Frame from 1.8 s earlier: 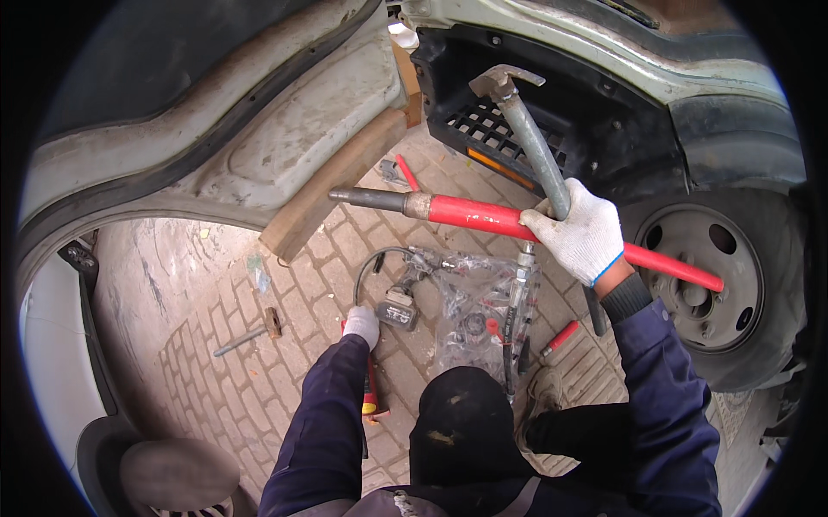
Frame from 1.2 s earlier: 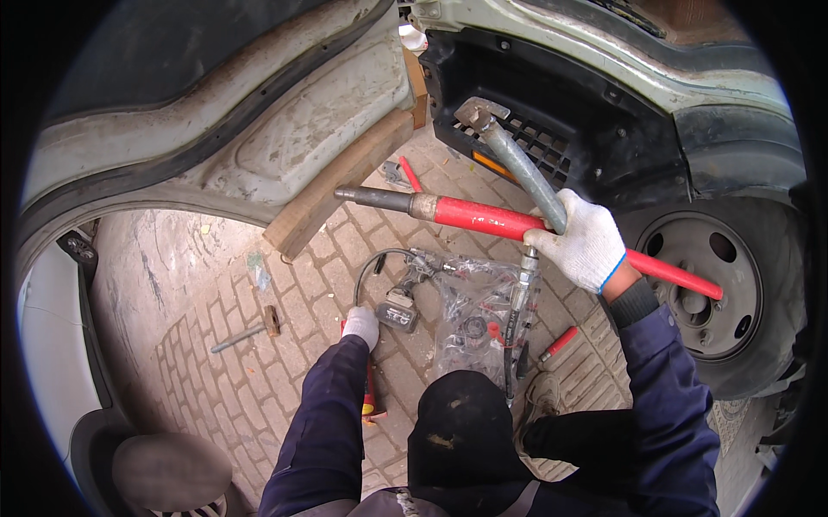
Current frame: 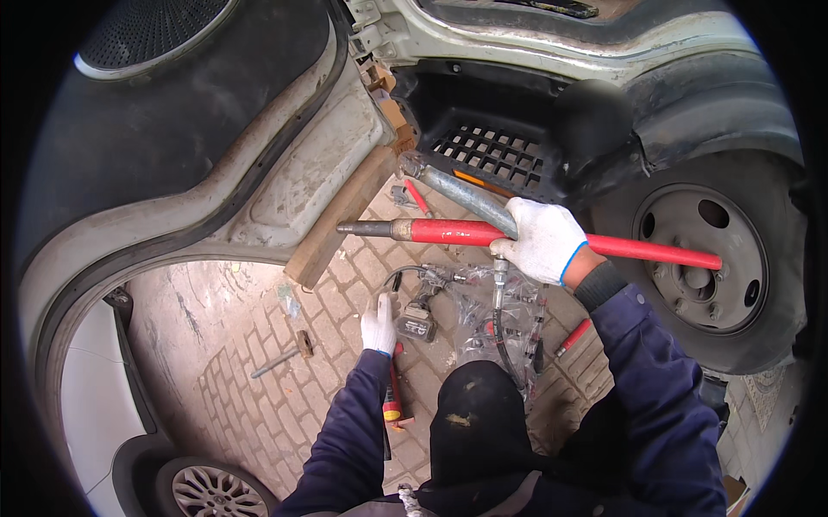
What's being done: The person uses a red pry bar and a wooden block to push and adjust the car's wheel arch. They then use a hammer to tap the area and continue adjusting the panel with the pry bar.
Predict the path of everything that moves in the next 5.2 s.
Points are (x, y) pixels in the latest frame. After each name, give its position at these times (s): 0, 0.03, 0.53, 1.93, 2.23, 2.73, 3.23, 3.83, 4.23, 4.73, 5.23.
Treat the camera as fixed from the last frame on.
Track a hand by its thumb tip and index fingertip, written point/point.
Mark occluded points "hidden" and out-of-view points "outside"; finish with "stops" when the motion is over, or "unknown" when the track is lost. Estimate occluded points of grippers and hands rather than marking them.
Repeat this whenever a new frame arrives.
claw hammer with grey metal handle: (502, 217) (500, 218) (479, 236) (488, 225) stops
left hand: (387, 297)/(388, 293) (375, 285)/(384, 280) (335, 222)/(346, 208) (351, 220)/(360, 220) (353, 220)/(363, 222) (354, 220)/(364, 222) (354, 220)/(361, 223) (353, 220)/(367, 223) (353, 222)/(370, 224) stops
right hand: (497, 245)/(517, 226) (496, 245)/(516, 227) (487, 252)/(496, 237) (491, 251)/(500, 234) (492, 251)/(501, 234) stops

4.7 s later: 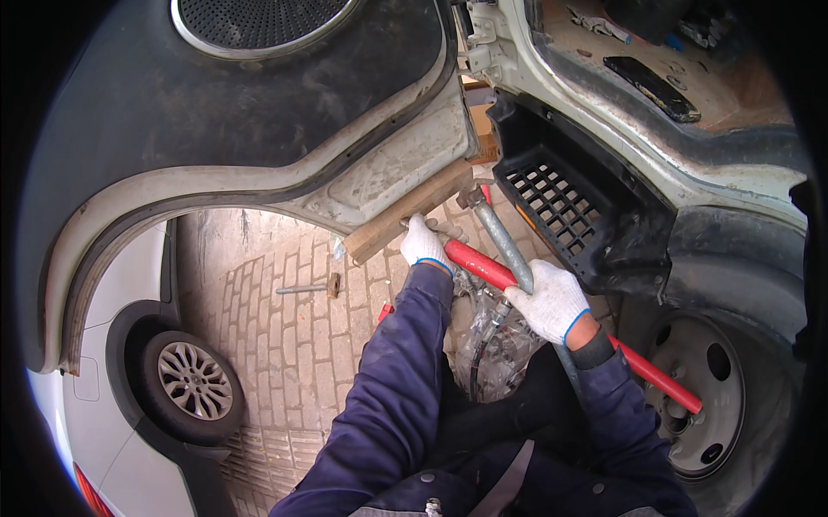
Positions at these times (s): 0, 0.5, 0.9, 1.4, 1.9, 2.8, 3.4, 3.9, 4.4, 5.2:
long red hydraulic ram bar: (534, 291) (534, 291) (535, 292) (535, 297) (528, 297) (533, 314) (543, 311) (541, 297) (541, 298) (550, 288)
claw hammer with grey metal handle: (520, 269) (521, 268) (521, 269) (520, 268) (524, 276) (525, 285) (539, 279) (579, 393) (603, 384) (618, 367)
wooden block: (408, 209) (408, 209) (408, 209) (409, 206) (386, 258) (386, 258) (386, 258) (386, 258) hidden hidden
left hand: (416, 212)/(429, 221) (417, 213)/(430, 221) (414, 213)/(431, 218) (404, 211)/(416, 234) (403, 331)/(400, 324) (434, 257)/(436, 273) (452, 197)/(469, 211) (442, 178)/(456, 190) (434, 169)/(462, 184) (422, 170)/(451, 188)
right hand: (509, 291)/(528, 283) (510, 290)/(529, 285) (510, 291)/(529, 285) (514, 290)/(529, 281) (520, 299)/(531, 289) (518, 311)/(528, 297) (530, 304)/(547, 294) (563, 424)/(568, 402) (580, 409)/(591, 371) (603, 390)/(605, 369)

